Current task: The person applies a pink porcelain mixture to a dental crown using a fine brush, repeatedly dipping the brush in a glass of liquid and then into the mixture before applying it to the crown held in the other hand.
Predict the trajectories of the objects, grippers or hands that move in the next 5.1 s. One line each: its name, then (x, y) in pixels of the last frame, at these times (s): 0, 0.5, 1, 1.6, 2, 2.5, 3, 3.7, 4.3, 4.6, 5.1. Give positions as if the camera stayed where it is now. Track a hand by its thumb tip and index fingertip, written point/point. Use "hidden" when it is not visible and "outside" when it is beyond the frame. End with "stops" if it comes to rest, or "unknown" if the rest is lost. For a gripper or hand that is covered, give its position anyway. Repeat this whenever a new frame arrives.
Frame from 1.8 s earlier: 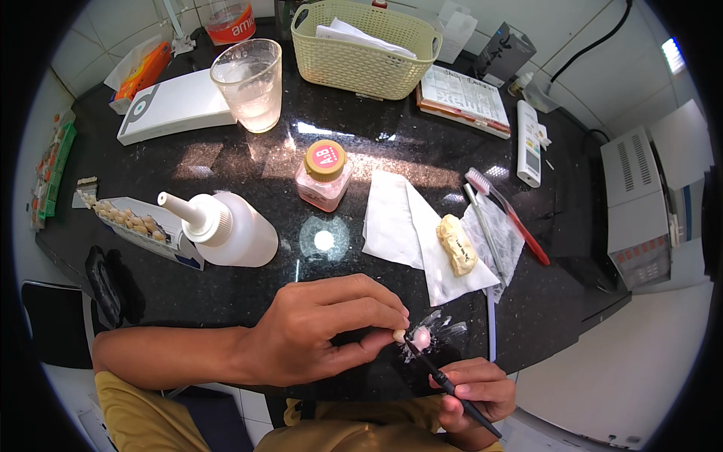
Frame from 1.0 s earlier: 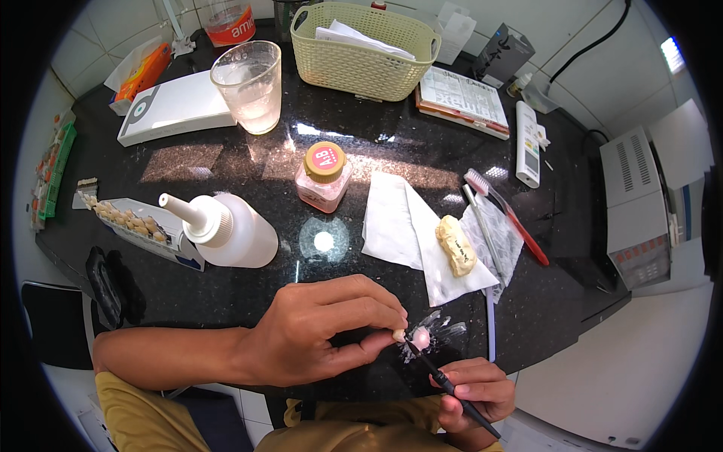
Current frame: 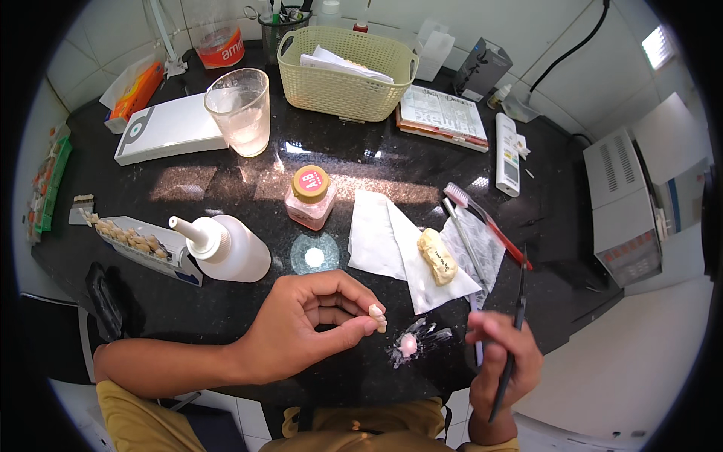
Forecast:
dark fine-tipped brush: (515, 336) (478, 272) (480, 288) (455, 296) (452, 300) (451, 304) (452, 313) (444, 316) stops
yellow plaster dental model: (437, 257) (433, 254) (424, 291) (403, 303) (397, 308) (397, 315) (400, 318) (394, 327) stops
left hand: (369, 328)/(372, 315) (374, 311)/(379, 303) (371, 317)/(378, 306) (374, 320)/(381, 311) (373, 325)/(377, 314) (374, 329)/(379, 319) (375, 328)/(387, 317) (373, 327)/(382, 323) (369, 331)/(376, 325) stops
right hand: (469, 342)/(482, 320) (441, 272)/(462, 265) (440, 305)/(472, 296) (415, 323)/(447, 310) (406, 331)/(442, 317) (400, 340)/(440, 325) (393, 356)/(437, 336) (390, 354)/(431, 337) (385, 361)/(423, 339) (388, 356)/(428, 336) (392, 354)/(431, 336)

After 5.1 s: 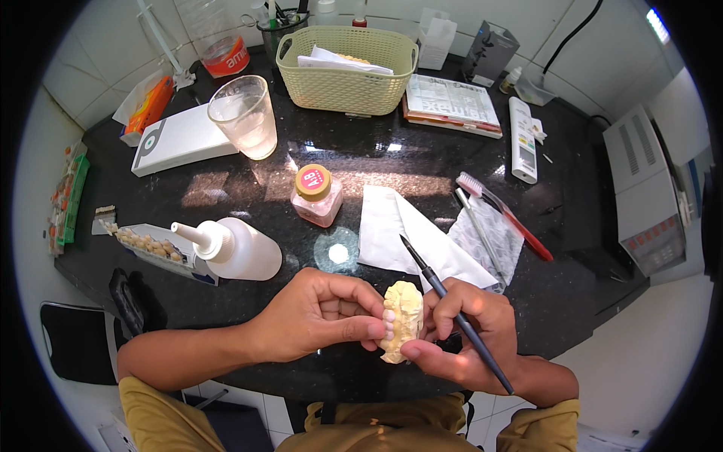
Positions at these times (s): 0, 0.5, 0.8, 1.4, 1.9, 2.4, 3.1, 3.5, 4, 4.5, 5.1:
dark fine-tipped brush: (458, 315) (459, 315) (460, 317) (461, 316) (510, 281) (516, 176) outside (561, 283) (493, 386) (485, 383) (491, 384)
small ivory dental crown bridge: (389, 324) (390, 326) (392, 326) (392, 325) (385, 319) (390, 332) (405, 339) (386, 340) (366, 439) (378, 436) (342, 412)
yellow plaster dental model: (402, 322) (404, 321) (404, 321) (406, 320) (469, 270) stops
left hand: (378, 329)/(385, 322) (380, 331)/(387, 323) (382, 332)/(386, 323) (381, 330)/(388, 323) (375, 318)/(385, 313) (377, 328)/(400, 326) (396, 334)/(412, 335) (374, 334)/(380, 333) (350, 435)/(365, 427) (368, 440)/(368, 430) (352, 406)/(333, 409)
right hand: (401, 351)/(443, 333) (406, 355)/(441, 331) (405, 346)/(443, 331) (406, 345)/(443, 330) (466, 290)/(495, 286) (485, 160)/(484, 132) (292, 29)/(312, 24) (543, 272)/(545, 266) (466, 381)/(474, 370) (459, 382)/(470, 371) (467, 379)/(479, 371)

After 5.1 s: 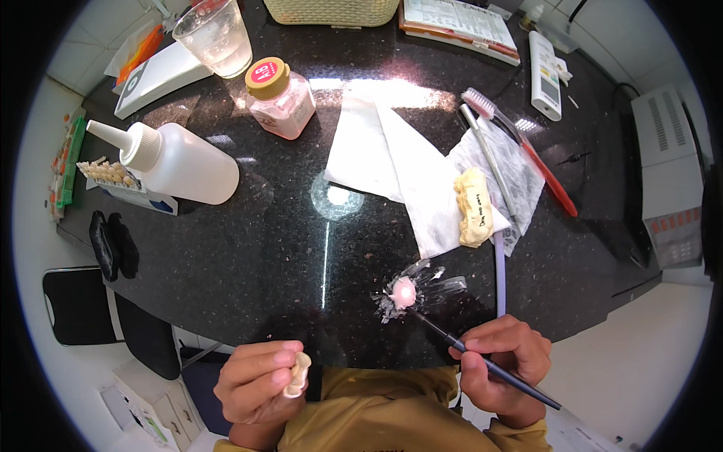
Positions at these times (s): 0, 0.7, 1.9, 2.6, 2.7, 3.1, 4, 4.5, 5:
dark fine-tipped brush: (488, 364) (469, 375) (440, 395) (441, 394) (440, 394) (440, 393) (441, 393) (483, 370) (479, 367)
small ivory dental crown bridge: (297, 375) (331, 354) (339, 351) (340, 350) (339, 350) (339, 351) (340, 351) (339, 353) (332, 354)
left hand: (312, 369)/(285, 371) (330, 340)/(322, 357) (340, 348)/(335, 351) (342, 350)/(335, 352) (341, 349)/(335, 352) (339, 348)/(333, 353) (340, 348)/(334, 353) (336, 345)/(332, 353) (326, 341)/(325, 352)
right hand: (459, 353)/(475, 344) (447, 381)/(464, 369) (415, 399)/(436, 385) (417, 399)/(438, 386) (416, 400)/(437, 387) (416, 401)/(434, 386) (417, 400)/(434, 385) (458, 385)/(481, 367) (443, 358)/(464, 345)

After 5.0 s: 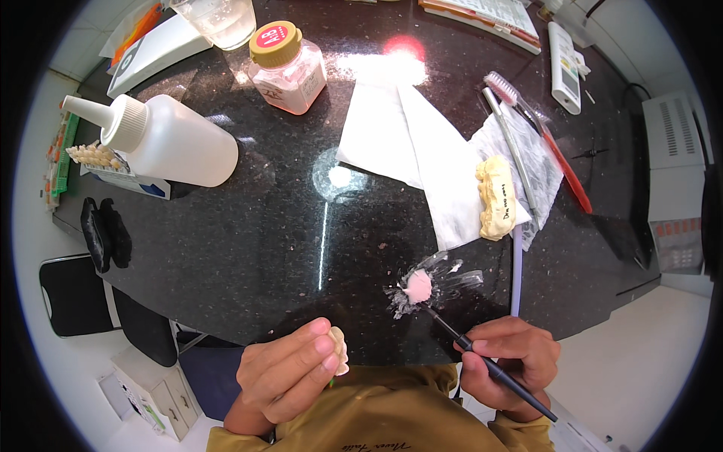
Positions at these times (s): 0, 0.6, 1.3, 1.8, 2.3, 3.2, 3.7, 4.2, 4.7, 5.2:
dark fine-tipped brush: (491, 365) (493, 364) (495, 363) (467, 389) (456, 390) (576, 280) outside hidden (589, 238) (573, 293)
small ivory dental crown bridge: (339, 350) (339, 349) (341, 344) (351, 342) (350, 346) (353, 342) (351, 350) (348, 345) (327, 339) (333, 344)
left hand: (333, 335)/(333, 349) (334, 334)/(332, 349) (333, 337)/(335, 351) (347, 341)/(344, 343) (345, 344)/(342, 346) (346, 339)/(344, 349) (350, 354)/(345, 353) (337, 351)/(333, 353) (328, 345)/(317, 346) (334, 334)/(324, 351)
right hand: (454, 353)/(477, 341) (456, 350)/(476, 340) (465, 360)/(488, 347) (436, 387)/(456, 377) (417, 392)/(432, 379) (553, 318)/(584, 264) outside unknown

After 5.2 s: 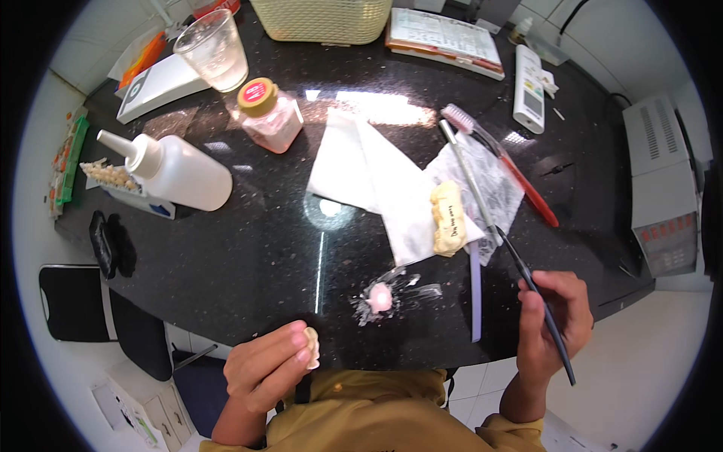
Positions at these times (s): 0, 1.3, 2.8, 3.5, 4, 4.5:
dark fine-tipped brush: (539, 303) (425, 393) (425, 394) (443, 370) (452, 370) (445, 381)
small ivory dental crown bridge: (312, 348) (325, 345) (326, 347) (328, 348) (329, 344) (334, 336)
left hand: (314, 340)/(303, 352) (327, 352)/(320, 343) (328, 353)/(321, 345) (330, 353)/(321, 345) (325, 343)/(319, 343) (334, 341)/(329, 337)
right hand: (527, 294)/(535, 280) (392, 389)/(403, 382) (389, 391)/(400, 384) (418, 385)/(433, 367) (423, 370)/(449, 358) (421, 372)/(433, 359)

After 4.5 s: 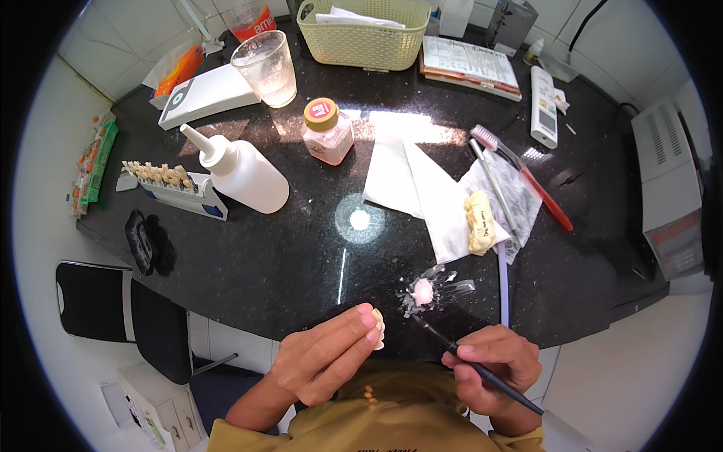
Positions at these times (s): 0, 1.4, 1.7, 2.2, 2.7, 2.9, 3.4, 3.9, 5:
dark fine-tipped brush: (477, 366) outside (265, 10) (620, 116) (577, 273) (533, 343) (488, 361) stops
left hand: (375, 336)/(375, 328) (379, 338)/(374, 336) (366, 340)/(356, 337) (365, 343)/(358, 338) (364, 335)/(359, 331) (370, 331)/(364, 328) (373, 334)/(367, 331) stops
right hand: (455, 360)/(466, 345) outside (256, 35)/(287, 24) (560, 89)/(573, 98) (558, 256)/(564, 253) (512, 340)/(525, 328) (454, 354)/(471, 343) (454, 356)/(471, 342) (456, 365)/(471, 353)

